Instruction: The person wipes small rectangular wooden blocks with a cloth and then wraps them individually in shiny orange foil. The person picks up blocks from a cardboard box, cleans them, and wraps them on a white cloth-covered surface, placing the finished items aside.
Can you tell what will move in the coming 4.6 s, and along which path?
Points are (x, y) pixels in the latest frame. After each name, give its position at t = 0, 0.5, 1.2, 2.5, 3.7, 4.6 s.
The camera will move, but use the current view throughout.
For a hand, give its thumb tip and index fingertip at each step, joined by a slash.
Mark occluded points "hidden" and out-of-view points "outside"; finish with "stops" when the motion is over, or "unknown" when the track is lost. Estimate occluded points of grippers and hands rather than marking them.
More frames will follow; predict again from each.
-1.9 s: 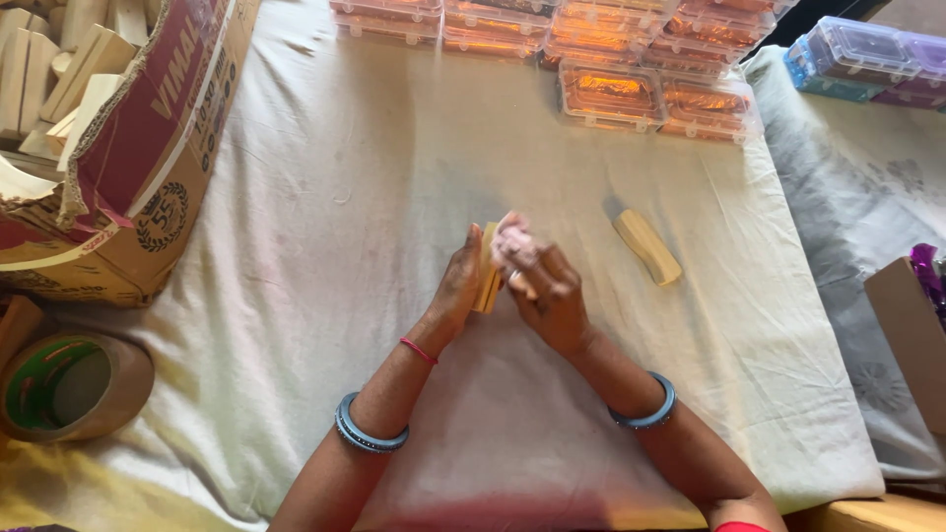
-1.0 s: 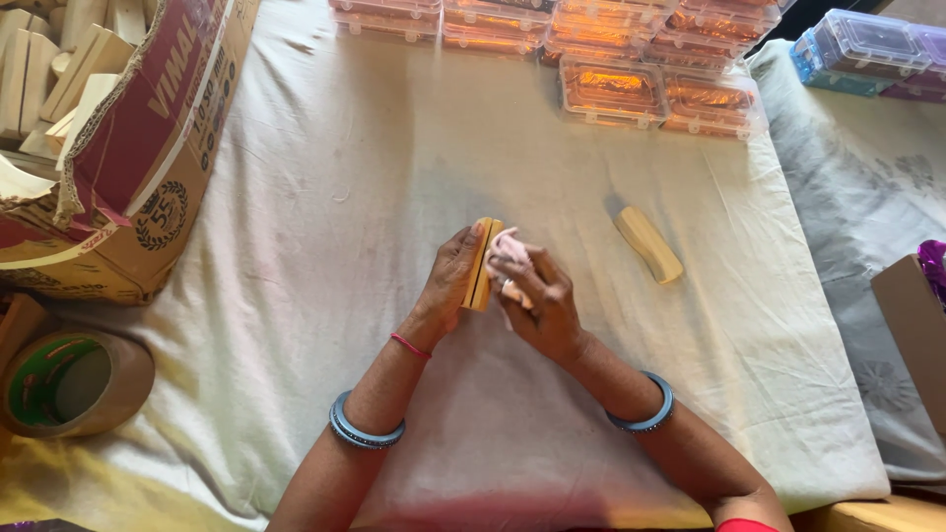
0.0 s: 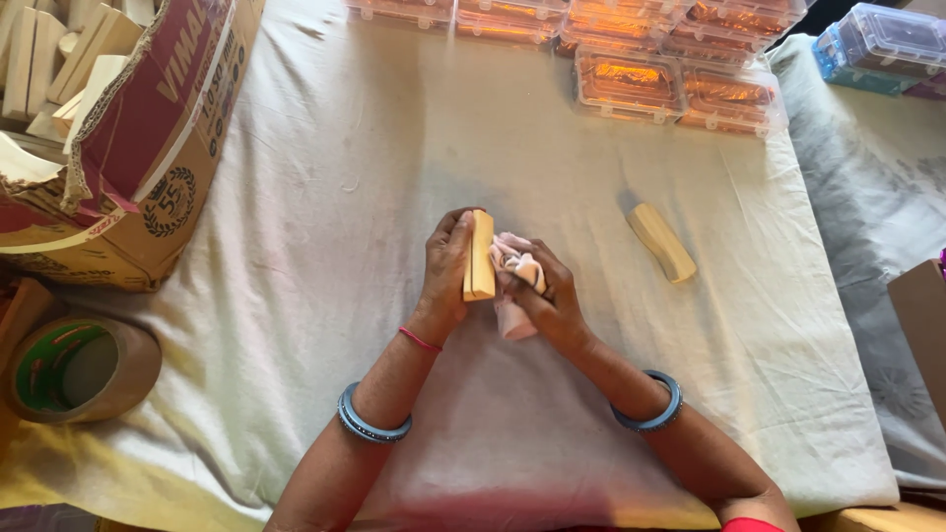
yellowish wooden block: (479, 256) (465, 248) (509, 260) (479, 242) (524, 270) (620, 234)
pink cloth: (516, 281) (489, 283) (537, 263) (479, 302) (753, 342) (753, 342)
left hand: (470, 214)/(484, 211) (441, 210)/(457, 215) (519, 237)/(523, 213) (471, 210)/(486, 218) (524, 258)/(515, 224) (534, 277)/(531, 257)
right hand: (508, 272)/(505, 241) (485, 320)/(467, 295) (529, 271)/(524, 235) (482, 322)/(462, 304) (521, 303)/(537, 250) (630, 248)/(646, 236)

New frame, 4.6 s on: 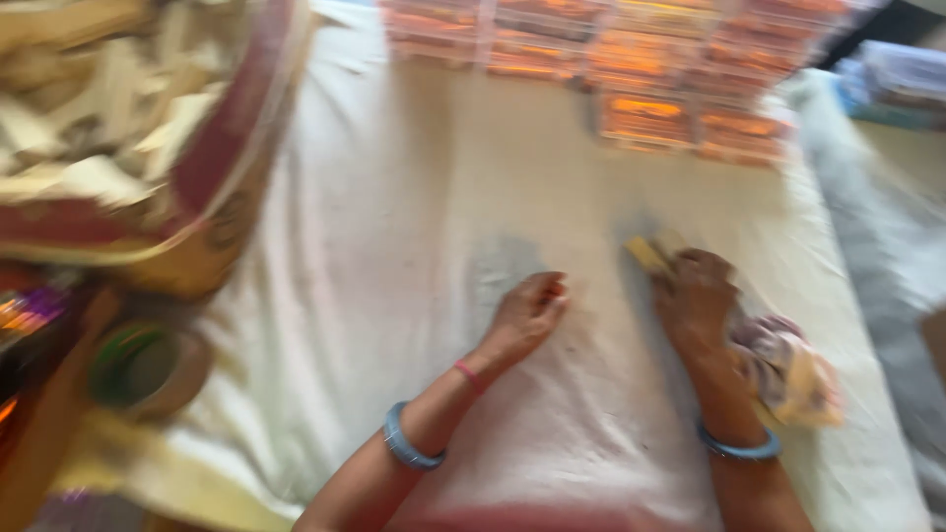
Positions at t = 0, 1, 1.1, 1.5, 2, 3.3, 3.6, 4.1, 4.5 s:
left hand: (563, 298)/(560, 278) outside outside outside outside outside outside outside outside
right hand: (659, 273)/(675, 261) (653, 280)/(669, 260) (652, 281)/(669, 259) (649, 282)/(666, 261) (652, 288)/(665, 265) (653, 283)/(663, 262) (654, 283)/(663, 261) (536, 287)/(531, 265) outside

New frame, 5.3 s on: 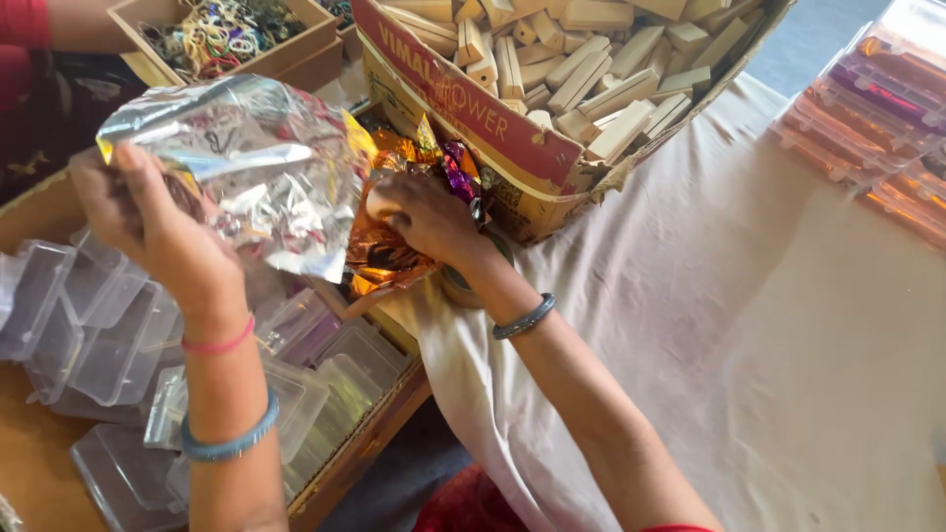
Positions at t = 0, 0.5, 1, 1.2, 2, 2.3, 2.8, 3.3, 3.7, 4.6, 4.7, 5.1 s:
orange and silver foil sheet: (248, 170) (632, 318) (789, 420) (805, 410) (813, 419) (811, 427) (814, 428) (824, 433) stops
pinkish rounded stone: (384, 202) (409, 199) hidden hidden hidden hidden hidden hidden hidden hidden hidden hidden
left hand: (123, 158)/(151, 184) (579, 289)/(581, 303) (801, 340)/(782, 335) (749, 303)/(746, 296) (755, 400)/(784, 378) (758, 398)/(790, 376) (809, 421)/(816, 377) (774, 433)/(794, 388) (775, 426)/(796, 385) (817, 433)/(805, 415) (777, 425)/(807, 403) (792, 429)/(818, 406)
right hand: (394, 219)/(385, 187) (758, 368)/(701, 342) (822, 467)/(822, 461) (836, 470)/(840, 468) (846, 465)/(888, 453) (863, 479)/(894, 457) (850, 479)/(863, 465) (856, 487)/(880, 461) (788, 482)/(816, 438) (787, 488)/(818, 440) (788, 490)/(815, 440) (788, 490)/(812, 447)

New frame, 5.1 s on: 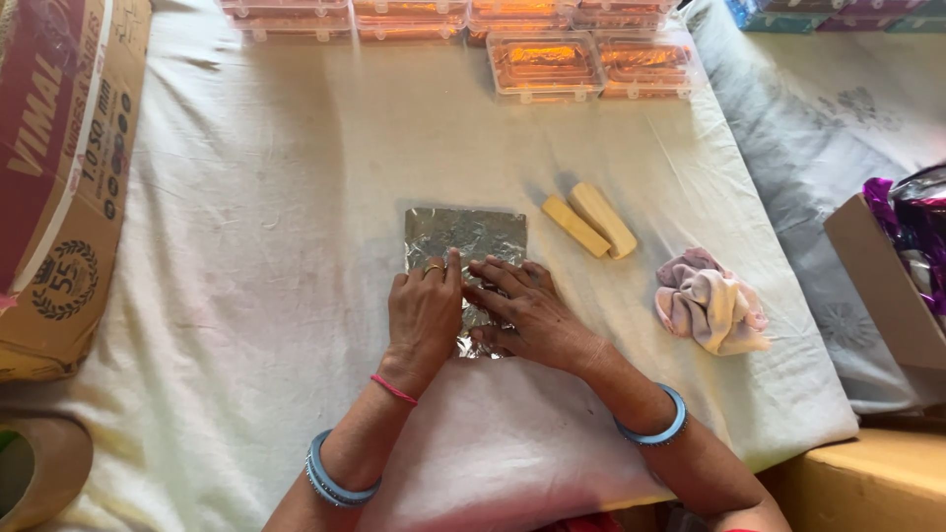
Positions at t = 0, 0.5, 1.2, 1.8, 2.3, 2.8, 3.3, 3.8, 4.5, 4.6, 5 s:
yellowish wooden block: (575, 226) (575, 226) (575, 226) (575, 226) (575, 226) (585, 201) (612, 201) stops
pale wooden block: (603, 219) (591, 205) (602, 212) (465, 239) (463, 239) (468, 241) (471, 245) stops
left hand: (452, 284)/(451, 252) (459, 311)/(455, 256) (508, 328)/(465, 256) (506, 329)/(469, 262) (505, 331)/(468, 273) (506, 330)/(464, 264) (503, 332)/(469, 270) (506, 342)/(467, 275) stops
right hand: (476, 336)/(464, 290) (569, 236)/(574, 212) (596, 228)/(616, 202) (478, 258)/(473, 216) (482, 255)/(479, 218) (593, 208)/(594, 181) (493, 262)/(482, 230) (483, 261)/(478, 227) (489, 230)/(499, 195) (487, 231)/(497, 197) (491, 233)/(491, 221)

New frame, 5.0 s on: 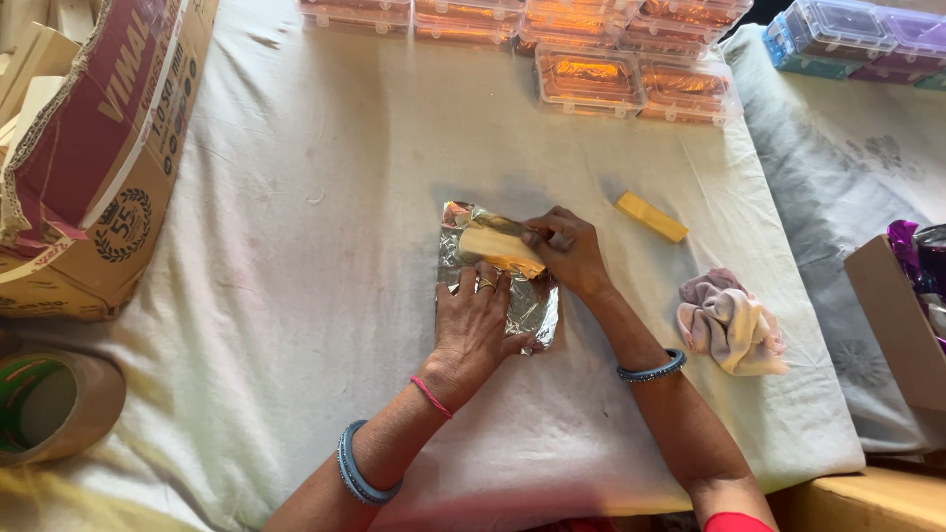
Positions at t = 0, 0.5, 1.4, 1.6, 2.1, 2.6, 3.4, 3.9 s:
orange and silver foil sheet: (501, 279) (502, 270) (499, 268) (501, 269) (503, 273) (503, 265) (503, 254) (504, 255)
left hand: (531, 344)/(501, 271) (490, 269)/(467, 263) (473, 284)/(486, 255) (471, 290)/(485, 257) (471, 300)/(488, 259) (476, 313)/(489, 261) (504, 309)/(492, 257) (481, 292)/(475, 260)
right hand: (526, 236)/(526, 224) (537, 258)/(525, 246) (533, 264)/(533, 256) (542, 243)/(541, 231) (524, 272)/(529, 247) (529, 261)/(535, 233) stops

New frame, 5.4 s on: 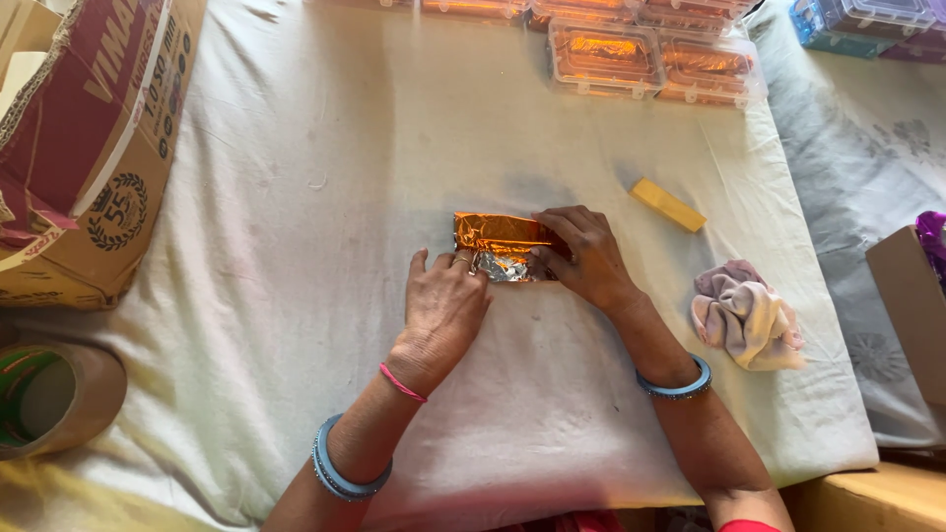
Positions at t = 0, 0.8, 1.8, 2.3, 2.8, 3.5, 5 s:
orange and silver foil sheet: (504, 244) (499, 238) (525, 233) (517, 241) (514, 238) (507, 245) (521, 230)
left hand: (487, 300)/(475, 281) (445, 245)/(439, 247) (497, 250)/(496, 205) (495, 249)/(483, 204) (486, 248)/(482, 220) (484, 276)/(473, 216) (495, 271)/(494, 212)
right hand: (538, 253)/(536, 215) (536, 251)/(533, 216) (571, 226)/(567, 198) (554, 240)/(557, 214) (545, 248)/(548, 214) (541, 255)/(542, 224) (558, 245)/(562, 215)

